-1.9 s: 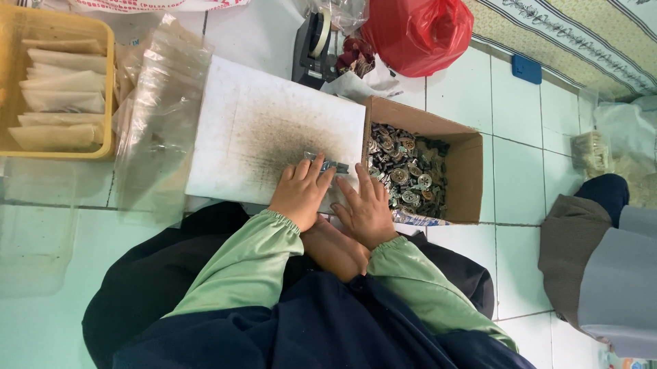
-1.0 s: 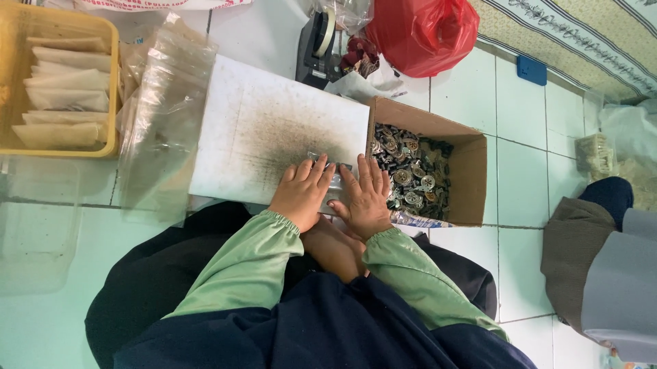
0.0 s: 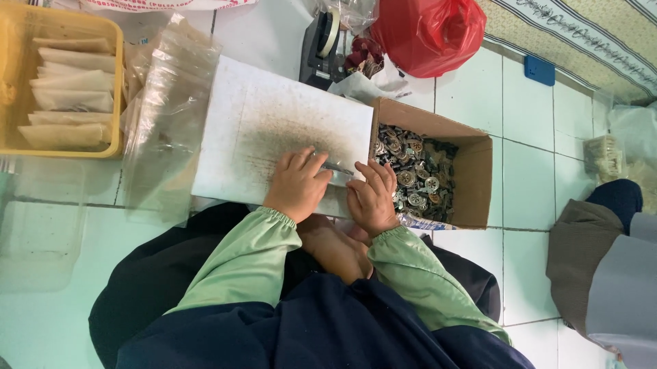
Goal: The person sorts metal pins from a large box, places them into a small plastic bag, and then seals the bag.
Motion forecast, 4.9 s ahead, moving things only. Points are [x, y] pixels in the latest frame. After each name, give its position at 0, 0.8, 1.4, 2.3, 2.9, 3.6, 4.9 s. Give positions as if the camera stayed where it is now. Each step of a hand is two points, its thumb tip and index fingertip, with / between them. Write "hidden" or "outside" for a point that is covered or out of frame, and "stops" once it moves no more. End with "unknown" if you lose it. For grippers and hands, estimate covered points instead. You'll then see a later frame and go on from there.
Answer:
small clear plastic bag of dark metal pins: [338, 172] [280, 188] [99, 102] [41, 33] [90, 69] stops
left hand: [327, 177]/[327, 173] [271, 174]/[270, 172] [60, 116]/[48, 98] [95, 66]/[74, 38] [282, 191]/[288, 167] [321, 269]/[322, 253] [315, 279]/[316, 268]
right hand: [350, 186]/[348, 183] [300, 180]/[300, 173] [136, 98]/[137, 92] [74, 25]/[64, 12] [290, 197]/[290, 189] [335, 263]/[339, 264] [405, 276]/[408, 279]

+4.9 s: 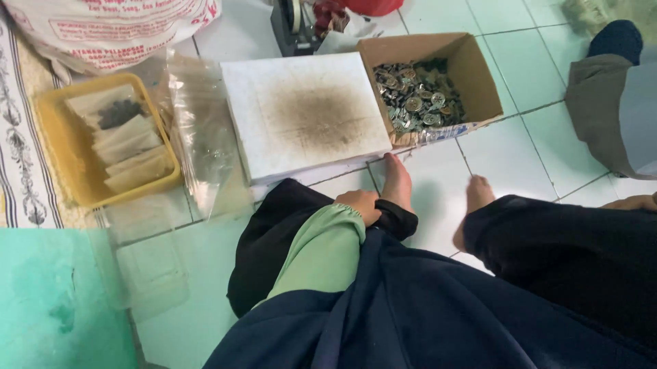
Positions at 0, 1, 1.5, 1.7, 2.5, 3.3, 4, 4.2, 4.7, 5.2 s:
flat silver metal pin: hidden hidden hidden hidden hidden hidden hidden [394, 128] [334, 124] [330, 120]
left hand: [378, 213]/[375, 207] [367, 214]/[365, 201] [406, 179]/[407, 159] [400, 166]/[397, 151] [402, 165]/[406, 144] [401, 165]/[403, 143] [401, 169]/[406, 145] [390, 154]/[390, 131] [335, 141]/[331, 120] [335, 141]/[330, 125]
right hand: [464, 190]/[469, 190] [468, 170]/[467, 171] [450, 154]/[450, 140] [432, 158]/[431, 139] [421, 133]/[416, 131] [427, 118]/[425, 109] [420, 124]/[418, 124] [398, 129]/[394, 119] [345, 122]/[337, 115] [337, 113]/[334, 114]

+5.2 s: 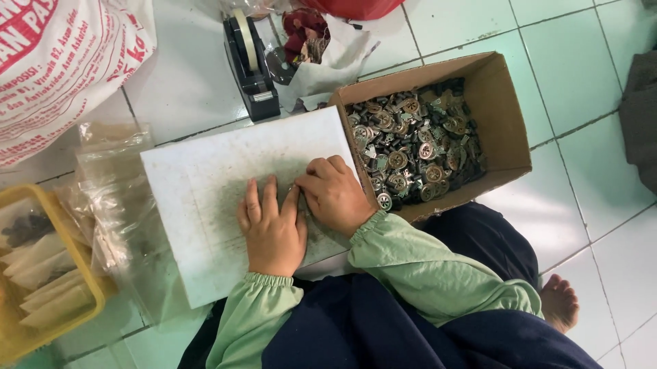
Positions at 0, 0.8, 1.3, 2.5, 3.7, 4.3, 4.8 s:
flat silver metal pin: [295, 184] [311, 197] stops
flat silver metal pin: hidden hidden hidden [434, 187] [422, 185] [349, 222] [309, 205]
left hand: [302, 212]/[296, 188] [325, 214]/[321, 201] [432, 220]/[428, 201] [420, 201]/[415, 194] [417, 191]/[411, 181] [341, 232]/[340, 222] [316, 227]/[311, 207]
right hand: [303, 184]/[298, 182] [338, 215]/[328, 198] [468, 173]/[460, 164] [441, 186]/[436, 176] [431, 189]/[426, 183] [363, 215]/[358, 211] [327, 202]/[320, 195]

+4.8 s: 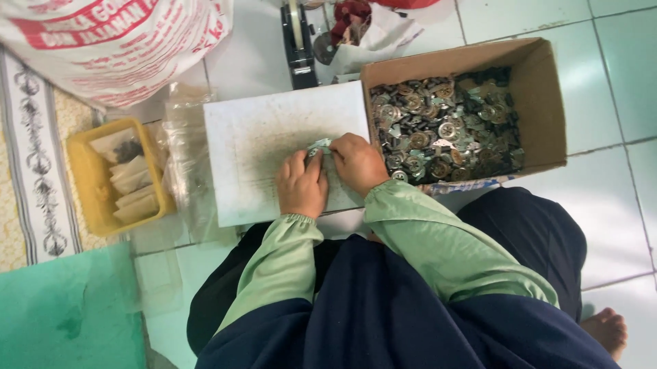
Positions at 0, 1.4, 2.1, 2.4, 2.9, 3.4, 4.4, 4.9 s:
flat silver metal pin: hidden hidden [416, 152] [392, 177] [335, 179] [330, 162] [327, 168] [327, 168]
left hand: [325, 172]/[321, 153] [427, 175]/[426, 170] [417, 174]/[417, 164] [390, 188]/[389, 184] [322, 191]/[320, 184] [321, 173]/[319, 163] [430, 170]/[429, 168] [439, 160]/[443, 151]
right hand: [337, 153]/[332, 146] [471, 154]/[463, 154] [430, 161]/[430, 153] [408, 179]/[409, 170] [353, 187]/[349, 181] [345, 166]/[341, 159] [468, 154]/[464, 146] [464, 165]/[468, 166]

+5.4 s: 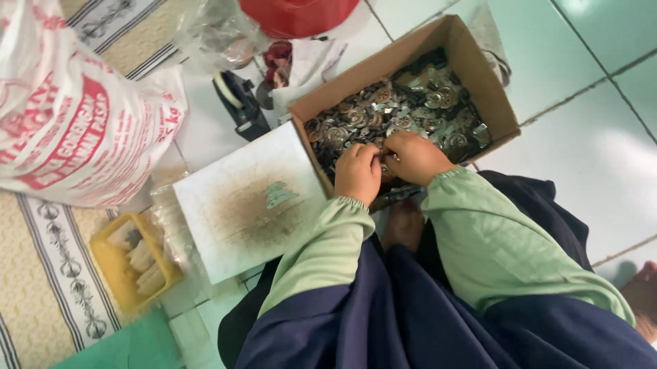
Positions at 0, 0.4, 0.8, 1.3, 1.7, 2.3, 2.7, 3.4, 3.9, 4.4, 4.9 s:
flat silver metal pin: [382, 154] [294, 231] [265, 211] [264, 208] [265, 204] hidden hidden hidden hidden hidden hidden
flat silver metal pin: hidden hidden hidden hidden hidden [358, 159] [361, 159] [275, 212] [272, 209] [271, 220] [271, 220]
left hand: [376, 158]/[377, 154] [285, 246]/[279, 236] [268, 234]/[262, 216] [279, 230]/[270, 207] [295, 228]/[293, 210] [356, 189]/[356, 187] [356, 180]/[360, 173] [259, 232]/[252, 222] [277, 227]/[270, 211] [331, 211]/[330, 197] [403, 182]/[400, 178]
right hand: [390, 159]/[390, 152] [313, 223]/[308, 223] [284, 209]/[282, 206] [276, 208]/[275, 205] [319, 190]/[313, 184] [382, 163]/[375, 165] [380, 163]/[378, 162] [292, 208]/[290, 204] [289, 207]/[285, 202] [368, 178]/[363, 169] [431, 138]/[422, 137]

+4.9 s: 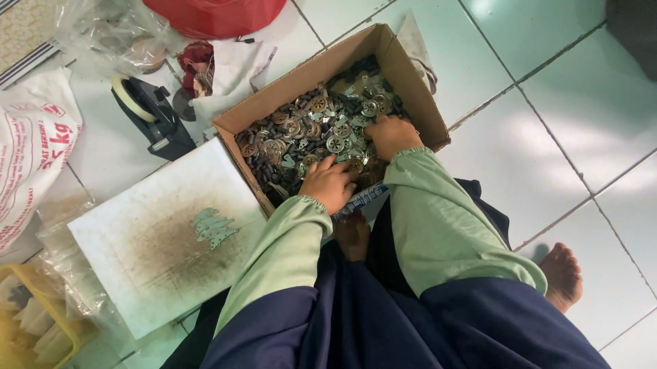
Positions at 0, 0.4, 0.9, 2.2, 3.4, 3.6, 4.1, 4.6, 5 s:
flat silver metal pin: hidden hidden [319, 178] [208, 239] [225, 234] [225, 234] [225, 234] hidden hidden
flat silver metal pin: hidden hidden hidden hidden hidden hidden [306, 197] [226, 242] [227, 230]
left hand: [357, 183]/[354, 179] [347, 181]/[345, 173] [320, 179]/[320, 176] [202, 251]/[202, 245] [307, 173]/[307, 166] [307, 174]/[310, 168] [303, 203]/[300, 200] [219, 260]/[214, 251] [235, 245]/[227, 232]
right hand: [381, 137]/[372, 137] [373, 146]/[369, 148] [331, 176]/[322, 170] [232, 231]/[225, 229] [341, 160]/[338, 154] [338, 172]/[335, 166] [315, 198]/[308, 194] [239, 232]/[237, 229] [234, 226]/[232, 224]

